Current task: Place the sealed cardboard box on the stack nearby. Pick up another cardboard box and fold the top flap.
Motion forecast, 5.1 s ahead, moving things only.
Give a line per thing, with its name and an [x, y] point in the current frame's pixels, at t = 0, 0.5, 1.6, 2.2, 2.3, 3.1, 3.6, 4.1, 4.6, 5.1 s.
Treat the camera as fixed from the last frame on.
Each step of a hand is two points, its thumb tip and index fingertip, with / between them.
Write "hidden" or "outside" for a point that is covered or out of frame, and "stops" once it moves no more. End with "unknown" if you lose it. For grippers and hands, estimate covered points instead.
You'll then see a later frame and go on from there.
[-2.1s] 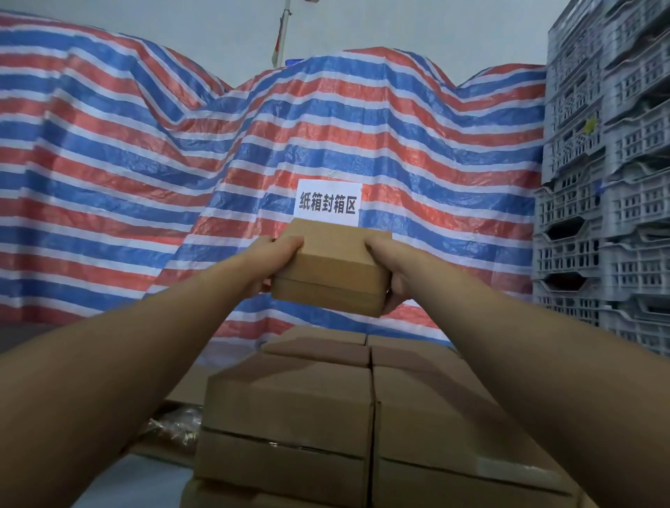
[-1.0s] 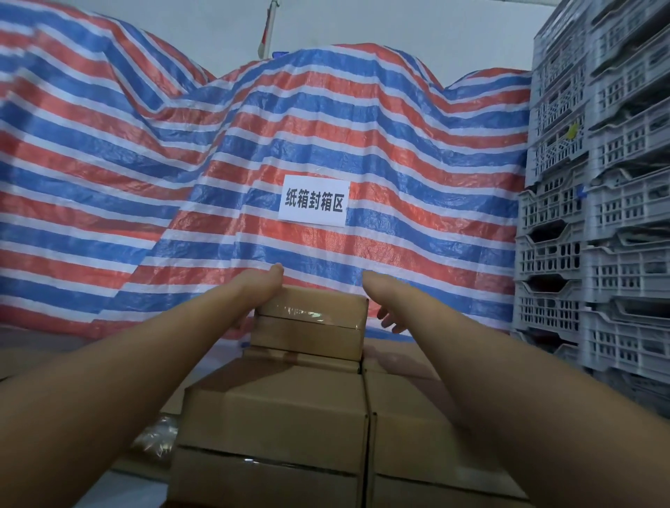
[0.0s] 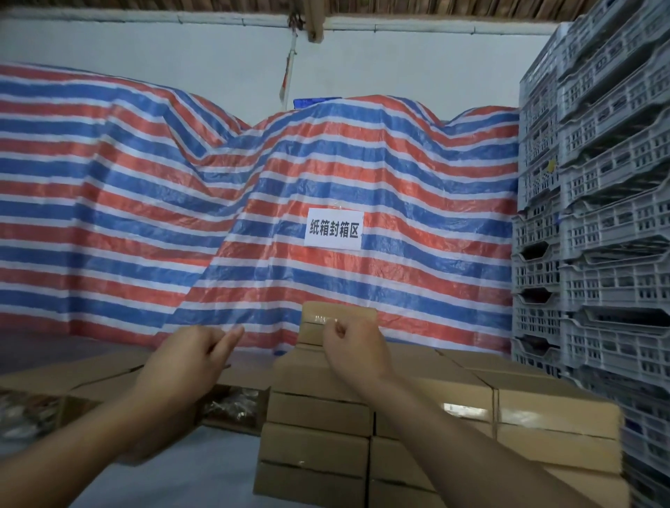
small brown cardboard box: [141, 414] [141, 414] [105, 408] [162, 421] [189, 434] outside outside outside stops
left hand: [241, 326]/[221, 366] [143, 356]/[135, 392] [82, 401]/[55, 391] [116, 344]/[129, 348] [134, 353]/[157, 350] [356, 403]/[384, 432] [352, 425]/[386, 470] [346, 433]/[389, 486] [349, 429]/[391, 481] [389, 466]/[382, 439]
right hand: [330, 321]/[338, 350] [232, 325]/[235, 353] [143, 402]/[142, 400] [225, 351]/[228, 349] [250, 359]/[257, 354] [467, 423]/[455, 439] [495, 432]/[472, 470] [497, 423]/[460, 453] [468, 460]/[455, 433] [469, 456]/[453, 422]

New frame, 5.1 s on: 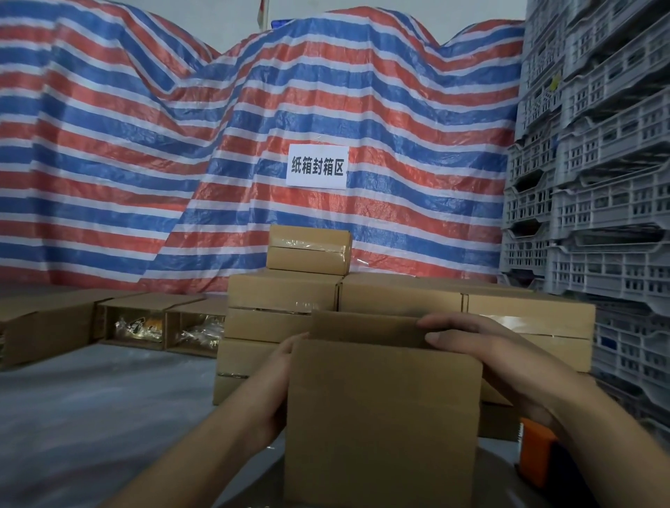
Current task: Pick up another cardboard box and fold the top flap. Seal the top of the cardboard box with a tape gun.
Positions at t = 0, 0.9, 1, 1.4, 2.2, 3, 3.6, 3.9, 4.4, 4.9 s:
small brown cardboard box: [383, 413] [381, 416] [381, 416] [381, 417] [381, 430] [380, 433] [383, 442] [381, 442] stops
orange and blue tape gun: [571, 468] [571, 468] [571, 468] [571, 468] [571, 468] [571, 468] [571, 468] [571, 468] outside outside
left hand: [331, 356]/[335, 340] [327, 350]/[345, 352] [323, 335]/[341, 346] [330, 335]/[343, 348] [327, 356]/[316, 308] [315, 352]/[321, 343] [440, 429]/[423, 353] [434, 420]/[418, 347] [434, 432]/[416, 346] [432, 432]/[416, 349]
right hand: [420, 342]/[410, 316] [418, 357]/[411, 352] [416, 360]/[415, 358] [416, 354]/[408, 355] [424, 364]/[410, 338] [424, 359]/[406, 356] [423, 360]/[408, 350] [438, 332]/[428, 342] [561, 446]/[599, 445] [562, 467]/[606, 465]

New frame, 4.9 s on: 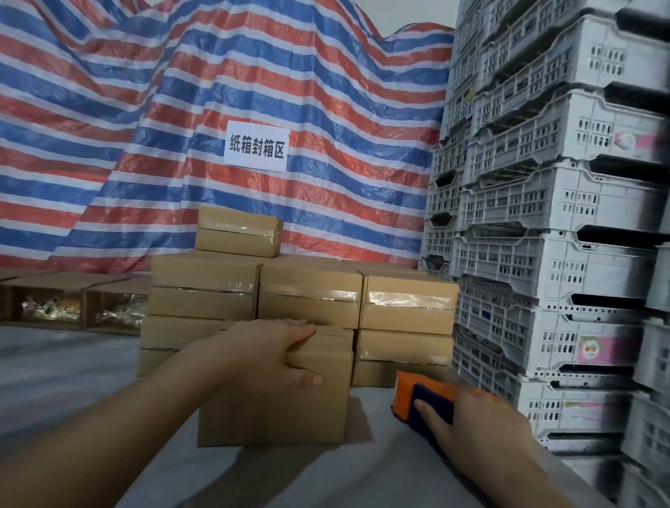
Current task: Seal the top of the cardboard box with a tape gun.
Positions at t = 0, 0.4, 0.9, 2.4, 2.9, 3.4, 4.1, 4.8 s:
small brown cardboard box: [276, 391] [275, 407] stops
orange and blue tape gun: [455, 414] [446, 378] [310, 287] [314, 303] [294, 313] [296, 316] [290, 313] [300, 313]
left hand: [319, 379]/[319, 319] [328, 341]/[326, 332] [229, 257]/[282, 297] [194, 293]/[196, 306] [184, 339]/[189, 344] [212, 354]/[209, 369] [214, 319]/[217, 347] [229, 332]/[229, 354]
right hand: [411, 397]/[443, 394] [423, 344]/[453, 386] [306, 232]/[303, 254] [283, 261]/[297, 277] [251, 273]/[270, 293] [250, 277]/[273, 293] [247, 280]/[263, 297] [257, 283]/[283, 303]

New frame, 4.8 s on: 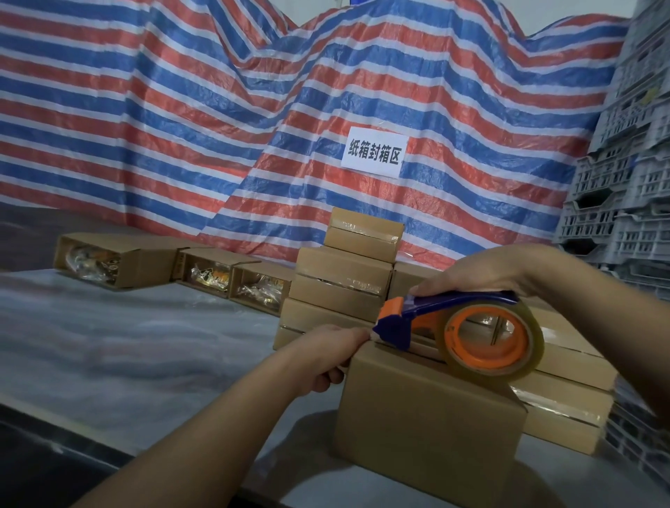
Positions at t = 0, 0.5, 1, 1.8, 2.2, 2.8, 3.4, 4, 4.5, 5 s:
small brown cardboard box: [430, 423] [430, 423] [430, 423] [437, 428] [428, 422] [427, 421] [429, 423] [427, 421] [434, 419] [449, 398]
orange and blue tape gun: [464, 331] [515, 350] [568, 369] [647, 426] [651, 437] outside [620, 483] [660, 504] stops
left hand: [371, 331]/[369, 352] [368, 330]/[373, 352] [404, 310]/[390, 331] [468, 397]/[444, 352] [546, 427]/[516, 368] [537, 425]/[518, 363] [542, 425]/[526, 372] [533, 402]/[512, 338] [395, 336]/[370, 300] [399, 342]/[391, 337]

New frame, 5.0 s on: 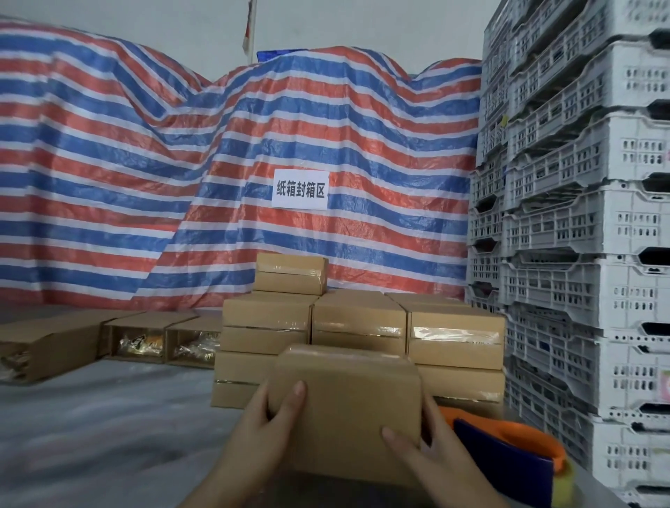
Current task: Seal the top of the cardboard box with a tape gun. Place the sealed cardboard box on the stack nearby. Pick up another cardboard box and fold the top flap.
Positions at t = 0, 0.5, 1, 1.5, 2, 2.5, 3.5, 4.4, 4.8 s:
small brown cardboard box: [345, 415] [383, 230] [372, 245] [361, 274] stops
open cardboard box with bagged goods: [49, 344] [49, 344] [49, 344] [49, 344] [49, 344] [49, 344] [49, 344] [31, 350] [71, 386]
left hand: [300, 375]/[299, 371] [367, 254]/[334, 190] [354, 250]/[342, 211] [348, 262]/[332, 252] [347, 265]/[334, 256] [281, 235]/[277, 241] [38, 338]/[44, 358] outside [12, 317]/[14, 321]
right hand: [372, 433]/[403, 358] [414, 218]/[414, 231] [391, 234]/[390, 247] [379, 256]/[380, 270] [386, 258]/[387, 279] [362, 230]/[371, 244] [86, 304]/[98, 307] [53, 334]/[49, 338] [113, 330]/[116, 336]

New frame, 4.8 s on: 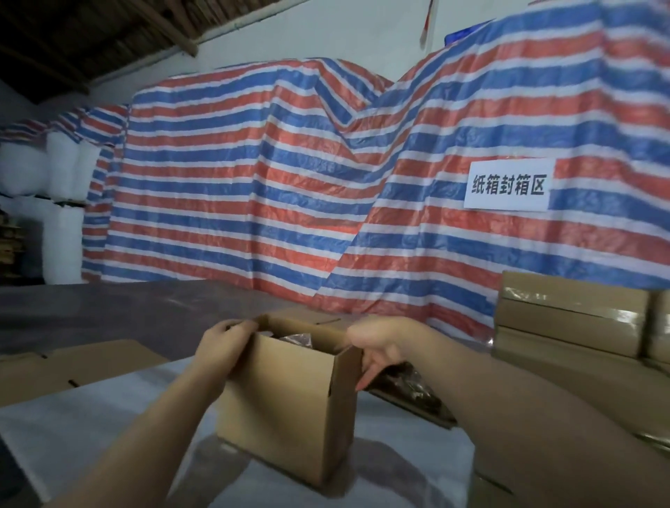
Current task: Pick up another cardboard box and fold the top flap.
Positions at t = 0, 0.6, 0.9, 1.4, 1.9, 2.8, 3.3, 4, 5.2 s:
open cardboard box with bagged goods: [290, 399] outside outside outside outside outside outside outside outside
left hand: [256, 322]/[256, 326] [439, 431]/[442, 421] [634, 501]/[644, 479] outside outside outside outside outside outside
right hand: [338, 353]/[338, 359] [604, 475]/[579, 475] outside outside outside outside outside outside outside

